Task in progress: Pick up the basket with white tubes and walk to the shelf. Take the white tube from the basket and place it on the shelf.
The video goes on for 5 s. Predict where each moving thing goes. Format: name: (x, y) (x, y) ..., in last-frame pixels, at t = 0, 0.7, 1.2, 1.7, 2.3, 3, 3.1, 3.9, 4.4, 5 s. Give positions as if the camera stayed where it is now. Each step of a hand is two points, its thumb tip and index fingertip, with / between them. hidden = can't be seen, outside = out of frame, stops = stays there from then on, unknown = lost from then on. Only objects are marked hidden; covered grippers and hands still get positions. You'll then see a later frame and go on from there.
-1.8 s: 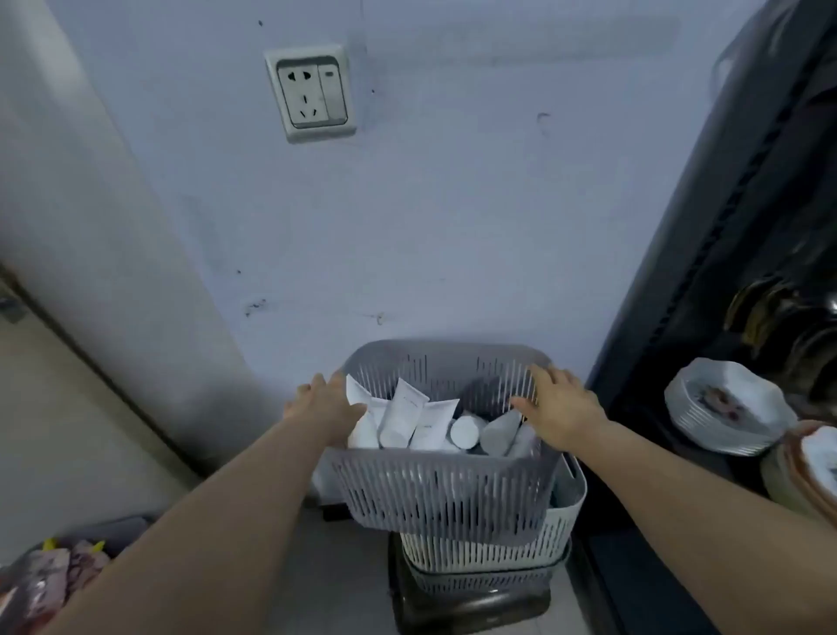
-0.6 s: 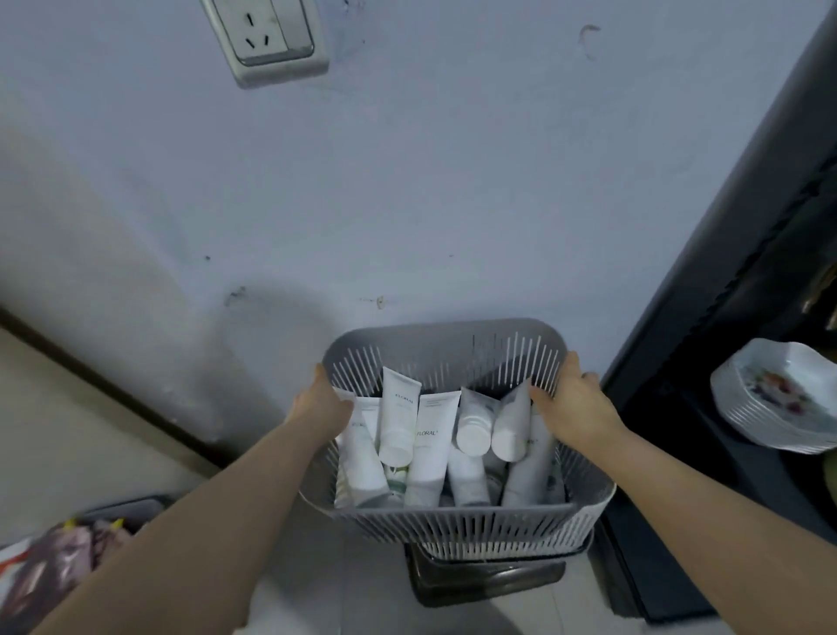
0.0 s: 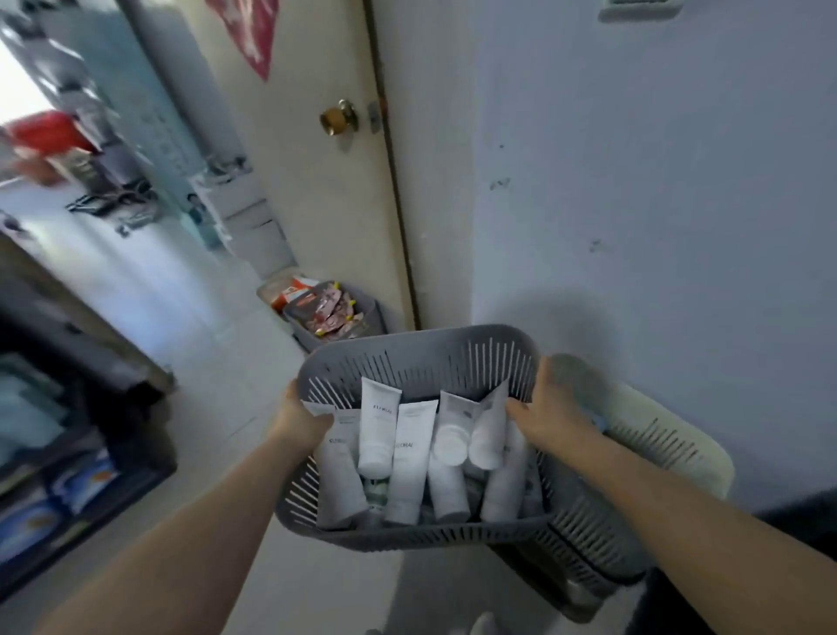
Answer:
gray slotted plastic basket: (416, 439) outside outside hidden hidden hidden hidden hidden hidden hidden
left hand: (326, 415)/(307, 381) outside unknown
right hand: (509, 392)/(545, 360) outside unknown

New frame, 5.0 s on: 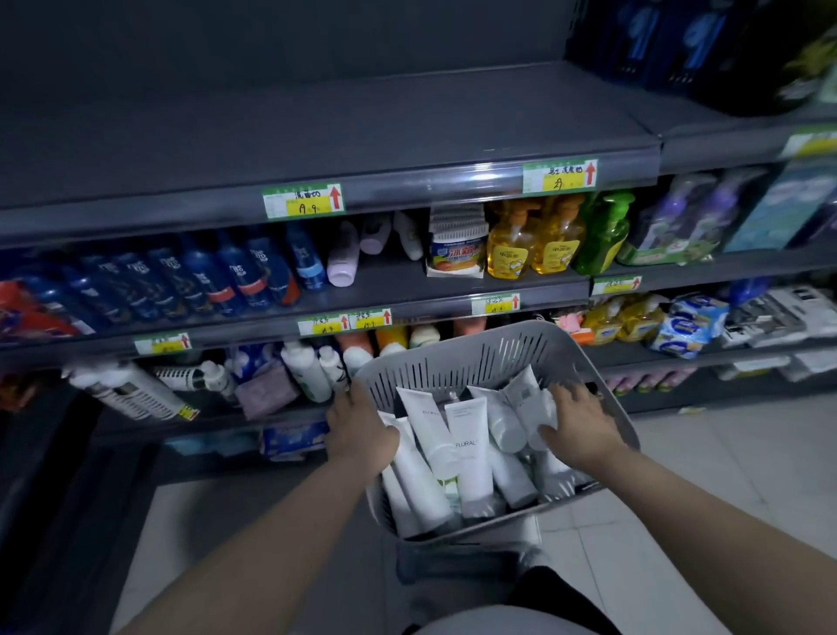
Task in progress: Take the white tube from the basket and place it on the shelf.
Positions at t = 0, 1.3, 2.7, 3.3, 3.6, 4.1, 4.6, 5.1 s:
white Floral tube: (418, 478) (420, 465) (427, 424) (250, 386) (106, 315) (37, 72) (131, 42) (160, 47)
white Floral tube: (471, 456) (477, 457) (521, 434) (367, 389) (242, 336) (148, 84) (180, 48) (160, 56)
left hand: (387, 429)/(359, 384) (381, 424)/(386, 404) (413, 390)/(414, 382) (199, 343)/(212, 336) outside/(12, 235) outside outside outside
right hand: (540, 423)/(553, 383) (475, 409)/(469, 408) (518, 381)/(498, 377) (364, 340)/(348, 330) (231, 259)/(218, 246) outside outside outside

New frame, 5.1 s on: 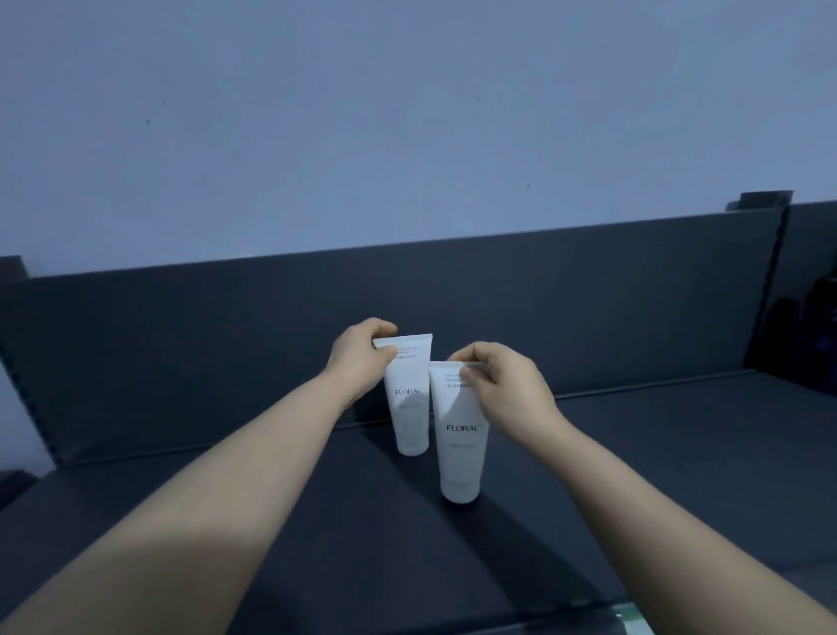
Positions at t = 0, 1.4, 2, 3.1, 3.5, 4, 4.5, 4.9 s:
white Floral tube: (460, 429) (420, 433) stops
left hand: (387, 350)/(396, 332) outside/(420, 536) outside outside outside outside outside outside
right hand: (470, 366)/(451, 368) (579, 602)/(567, 521) outside outside outside outside outside outside

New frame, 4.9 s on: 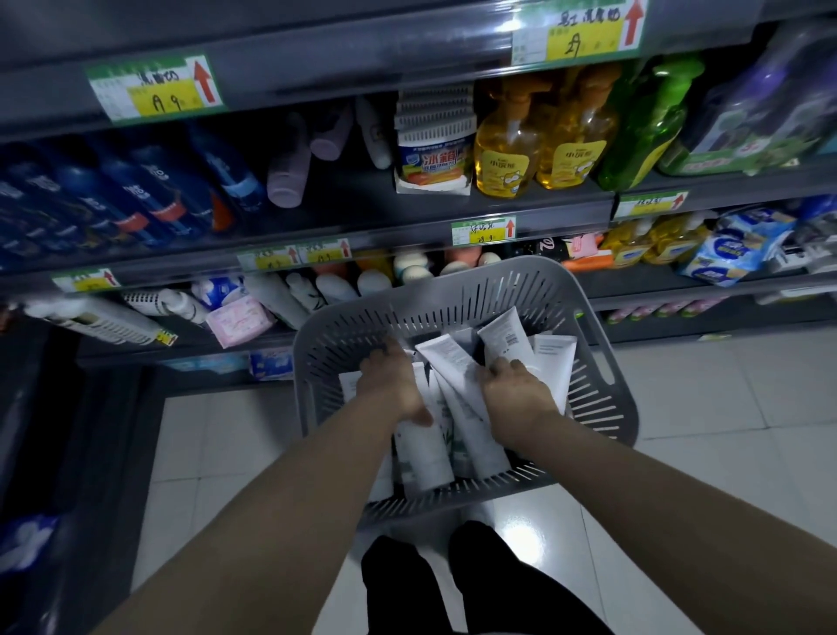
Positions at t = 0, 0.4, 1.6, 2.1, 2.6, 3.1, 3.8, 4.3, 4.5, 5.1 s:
white Floral tube: (424, 432) (425, 428) (169, 396) outside outside outside outside stops
white Floral tube: (456, 373) (429, 379) (322, 371) outside outside outside outside outside stops
left hand: (435, 424)/(385, 335) (415, 402)/(384, 368) (82, 321)/(120, 306) outside outside outside outside outside outside (216, 327)/(214, 262)
right hand: (495, 415)/(484, 366) (458, 415)/(449, 356) (284, 339)/(277, 327) outside outside outside outside outside outside (367, 379)/(394, 314)

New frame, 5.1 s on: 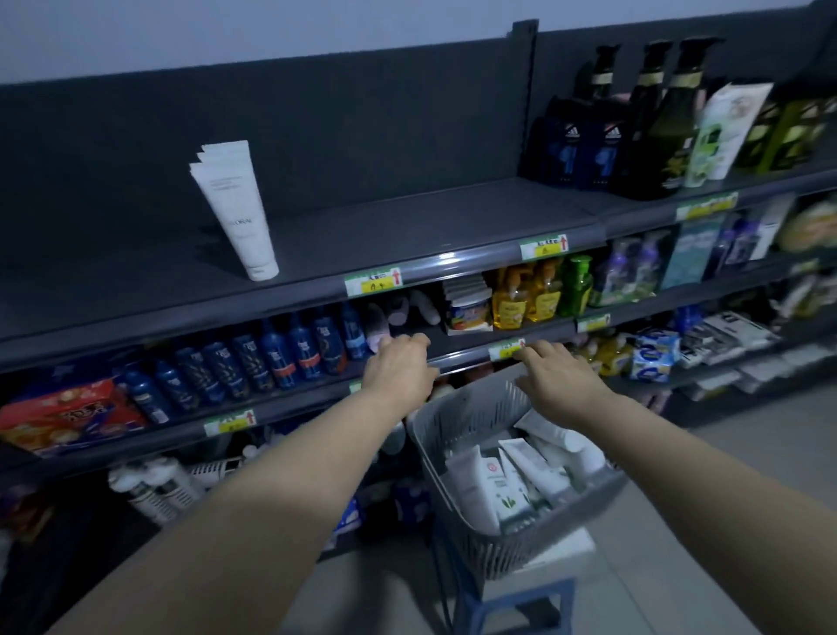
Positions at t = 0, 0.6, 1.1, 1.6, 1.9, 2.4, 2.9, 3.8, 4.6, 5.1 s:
white Floral tube: (472, 488) (476, 497) (474, 514) (473, 523) (471, 525) (477, 493) (405, 406) (301, 274) (293, 178) (300, 188)
white Floral tube: (534, 467) (534, 467) (545, 476) (542, 469) (543, 466) (535, 455) (481, 418) (395, 296) (333, 190) (314, 189)
left hand: (436, 365)/(423, 341) (476, 425)/(471, 425) (462, 443)/(460, 439) (463, 447)/(456, 441) (465, 453)/(462, 453) (474, 430)/(470, 434) (392, 370)/(394, 371) (256, 196)/(282, 202) (266, 115)/(280, 124) (274, 130)/(285, 139)
right hand: (516, 374)/(515, 348) (543, 420)/(540, 405) (508, 442)/(494, 428) (527, 432)/(499, 427) (529, 426)/(505, 430) (528, 418)/(503, 421) (487, 392)/(464, 390) (417, 242)/(382, 223) (344, 154)/(318, 147) (323, 149)/(299, 145)

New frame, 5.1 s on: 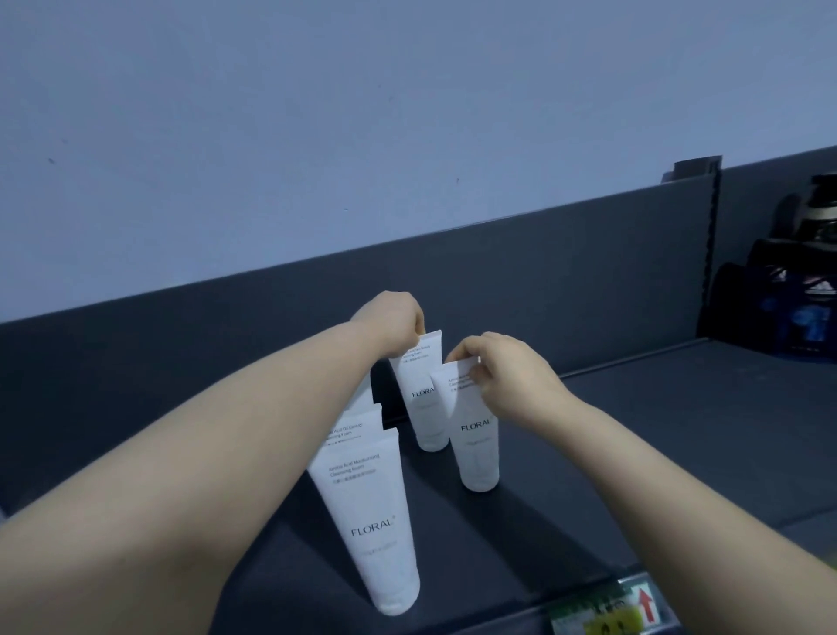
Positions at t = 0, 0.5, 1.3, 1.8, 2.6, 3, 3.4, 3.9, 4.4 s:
white Floral tube: (471, 426) (432, 419) (427, 432) stops
left hand: (404, 333)/(418, 344) (370, 306)/(391, 295) (478, 529)/(483, 469) outside outside outside outside outside outside
right hand: (486, 368)/(448, 363) (452, 364)/(417, 355) (615, 564)/(559, 490) outside outside outside outside outside outside

